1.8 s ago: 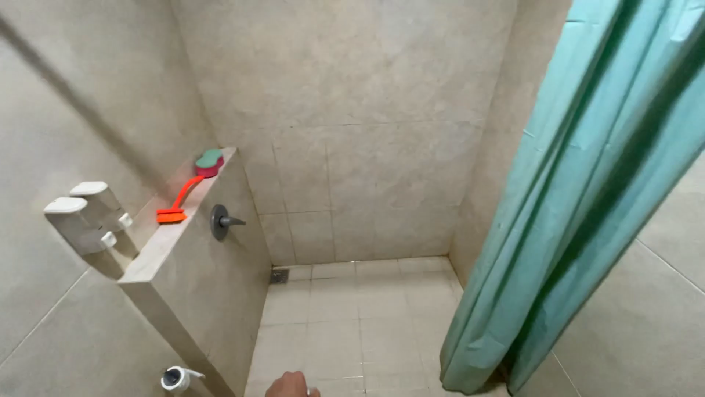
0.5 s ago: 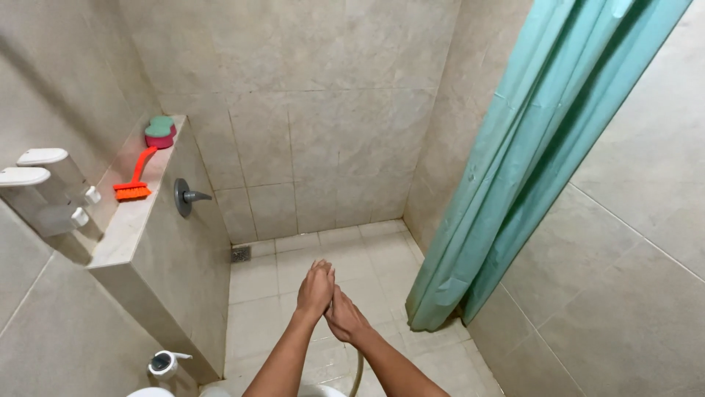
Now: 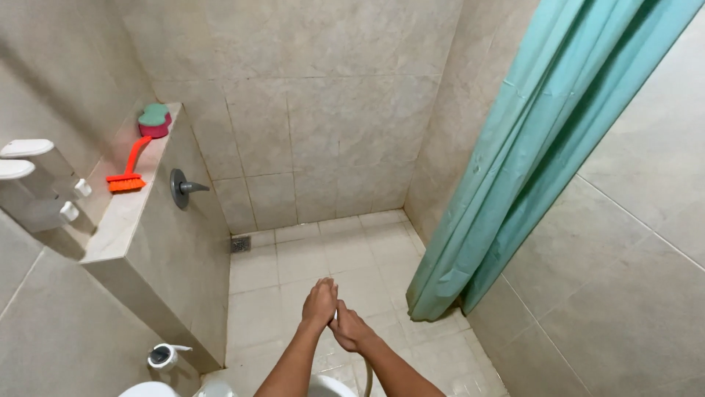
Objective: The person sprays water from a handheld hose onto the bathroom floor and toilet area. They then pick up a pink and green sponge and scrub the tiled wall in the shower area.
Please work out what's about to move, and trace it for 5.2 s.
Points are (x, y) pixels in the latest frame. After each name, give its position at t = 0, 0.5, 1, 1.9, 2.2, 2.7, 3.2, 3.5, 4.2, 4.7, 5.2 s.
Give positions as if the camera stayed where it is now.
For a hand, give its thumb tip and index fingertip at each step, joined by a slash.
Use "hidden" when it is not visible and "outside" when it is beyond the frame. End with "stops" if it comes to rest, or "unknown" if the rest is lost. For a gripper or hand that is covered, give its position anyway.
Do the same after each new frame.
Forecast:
white handheld sprayer with hose: (336, 312) (353, 311) (372, 299) (290, 313) (253, 323) (208, 335) (238, 324) (276, 313) (354, 307) (367, 311) (344, 312)
left hand: (333, 285)/(331, 283) (346, 283)/(342, 278) (369, 272)/(365, 265) (283, 286)/(281, 280) (243, 296)/(241, 290) (196, 306)/(195, 301) (227, 297)/(225, 292) (269, 287)/(268, 283) (350, 279)/(348, 273) (365, 283)/(363, 278) (341, 284)/(340, 283)
right hand: (327, 317)/(335, 306) (345, 312)/(350, 303) (366, 300)/(370, 294) (284, 319)/(288, 308) (244, 331)/(252, 320) (196, 344)/(210, 333) (226, 332)/(238, 322) (267, 321)/(278, 313) (347, 310)/(354, 304) (360, 312)/(368, 307) (337, 315)/(345, 310)

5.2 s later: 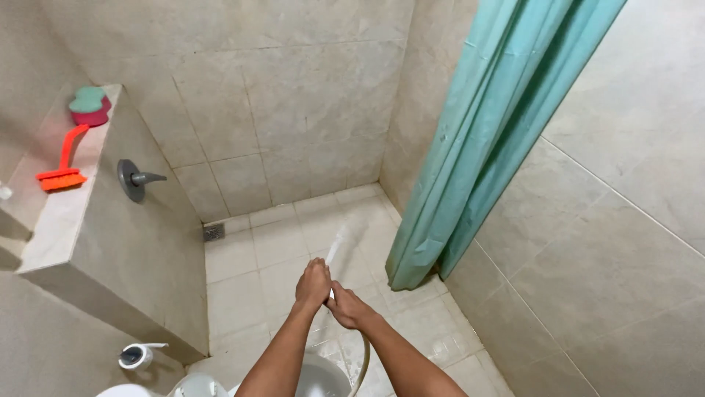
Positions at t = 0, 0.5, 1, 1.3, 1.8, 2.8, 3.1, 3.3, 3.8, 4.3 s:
white handheld sprayer with hose: (331, 292) (295, 304) (248, 322) (219, 333) (184, 356) (262, 322) (297, 308) (318, 303) (355, 297) (365, 299)
left hand: (325, 265)/(324, 264) (287, 278)/(285, 274) (236, 296)/(234, 291) (205, 309)/(202, 304) (167, 333)/(166, 328) (251, 294)/(249, 291) (287, 282)/(285, 277) (309, 276)/(307, 271) (349, 272)/(347, 266) (359, 271)/(356, 267)
right hand: (323, 297)/(332, 290) (286, 311)/(296, 303) (239, 332)/(249, 319) (205, 347)/(218, 331) (168, 375)/(183, 352) (249, 332)/(262, 321) (286, 317)/(298, 309) (308, 309)/(318, 302) (347, 301)/(355, 295) (356, 301)/(364, 295)

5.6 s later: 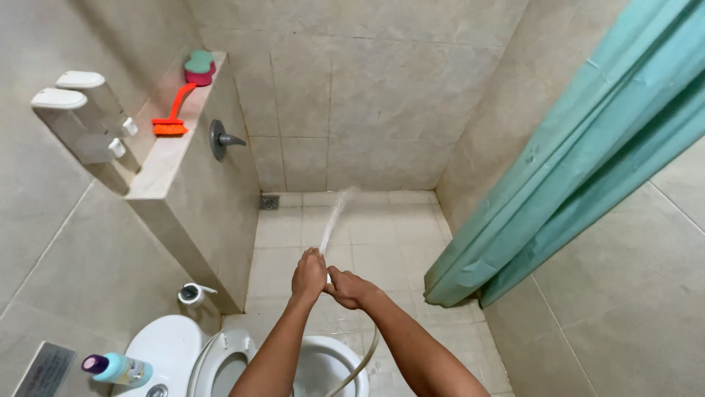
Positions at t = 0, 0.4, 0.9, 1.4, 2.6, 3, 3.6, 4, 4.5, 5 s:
white handheld sprayer with hose: (328, 278) (299, 281) (273, 290) (268, 294) (355, 295) (391, 298) (406, 301) (379, 298) (333, 297) (297, 303)
left hand: (320, 253)/(317, 250) (287, 260)/(286, 257) (259, 268)/(259, 265) (254, 273)/(251, 268) (351, 274)/(341, 262) (388, 277)/(378, 262) (404, 280)/(394, 265) (376, 276)/(365, 263) (328, 276)/(318, 267) (289, 282)/(279, 275)
right hand: (321, 285)/(330, 274) (290, 292)/(301, 280) (265, 302)/(276, 288) (258, 308)/(271, 294) (348, 302)/(358, 291) (385, 303)/(392, 292) (400, 306)/(407, 297) (372, 303)/(381, 293) (325, 305)/(336, 292) (287, 313)/(300, 296)

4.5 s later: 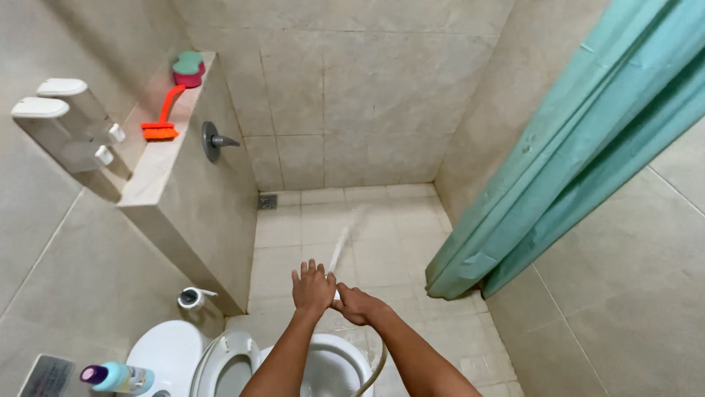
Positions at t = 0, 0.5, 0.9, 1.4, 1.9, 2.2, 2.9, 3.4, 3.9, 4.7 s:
white handheld sprayer with hose: (336, 293) (301, 301) (296, 301) (328, 298) (382, 299) (399, 307) (362, 313) (313, 316) (272, 330) (311, 319)
left hand: (330, 274)/(319, 265) (292, 281)/(282, 275) (287, 282)/(277, 277) (321, 277)/(310, 271) (378, 278)/(367, 269) (396, 284)/(385, 276) (357, 291)/(347, 283) (306, 296)/(296, 291) (261, 312)/(251, 307) (302, 298)/(294, 295)
right hand: (328, 301)/(338, 288) (291, 311)/(303, 294) (286, 312)/(297, 294) (318, 306)/(332, 297) (374, 304)/(385, 298) (391, 311)/(401, 303) (352, 320)/(364, 306) (301, 327)/(317, 315) (259, 346)/(278, 330) (298, 330)/(316, 319)

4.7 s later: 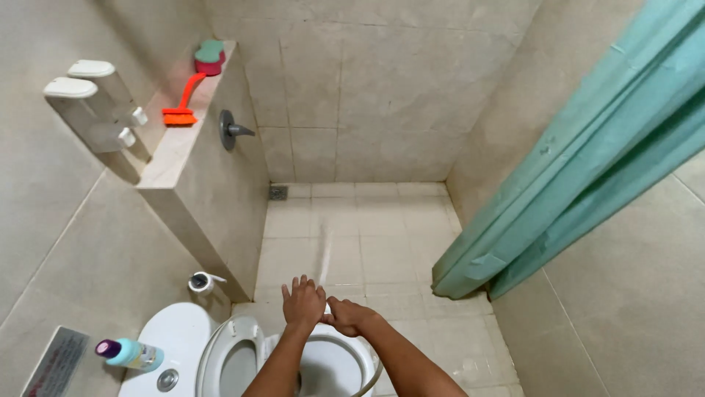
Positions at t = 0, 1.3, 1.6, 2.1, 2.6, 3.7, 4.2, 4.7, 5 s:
white handheld sprayer with hose: (327, 308) (406, 314) (398, 314) (355, 314) (309, 319) (304, 312) (350, 306) (376, 310) (380, 312)
left hand: (319, 287)/(310, 284) (404, 293)/(394, 284) (395, 294)/(386, 285) (350, 294)/(341, 288) (301, 302)/(294, 296) (295, 295)/(284, 282) (344, 286)/(334, 272) (371, 289)/(362, 274) (376, 290)/(368, 275)
right hand: (315, 317)/(331, 308) (399, 318)/(410, 311) (389, 318)/(402, 315) (346, 321)/(359, 312) (295, 332)/(314, 321) (294, 324)/(309, 312) (341, 313)/(353, 301) (367, 315)/(377, 309) (372, 316)/(383, 310)

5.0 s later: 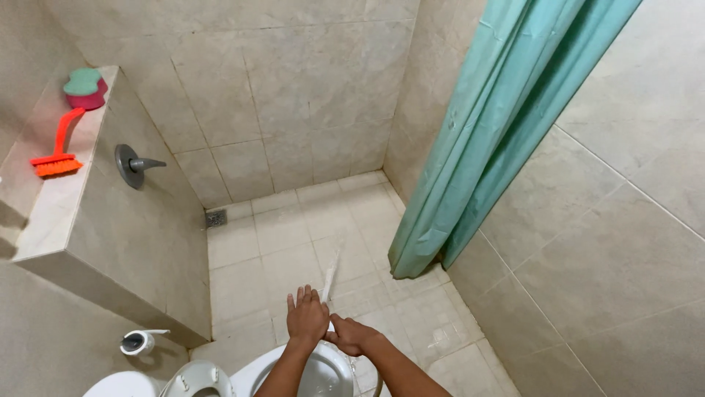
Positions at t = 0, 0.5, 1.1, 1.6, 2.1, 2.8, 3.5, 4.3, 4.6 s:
white handheld sprayer with hose: (331, 325) (326, 324) (302, 321) (273, 318) (232, 305) (194, 339) outside outside outside
left hand: (323, 304)/(312, 290) (320, 301)/(309, 289) (296, 297)/(285, 289) (268, 294)/(264, 300) (233, 300)/(222, 302) (196, 331)/(182, 337) outside outside outside
right hand: (320, 335)/(332, 323) (314, 336)/(324, 319) (287, 333)/(300, 313) (257, 331)/(270, 314) (235, 336)/(230, 319) (210, 367)/(195, 354) outside outside outside

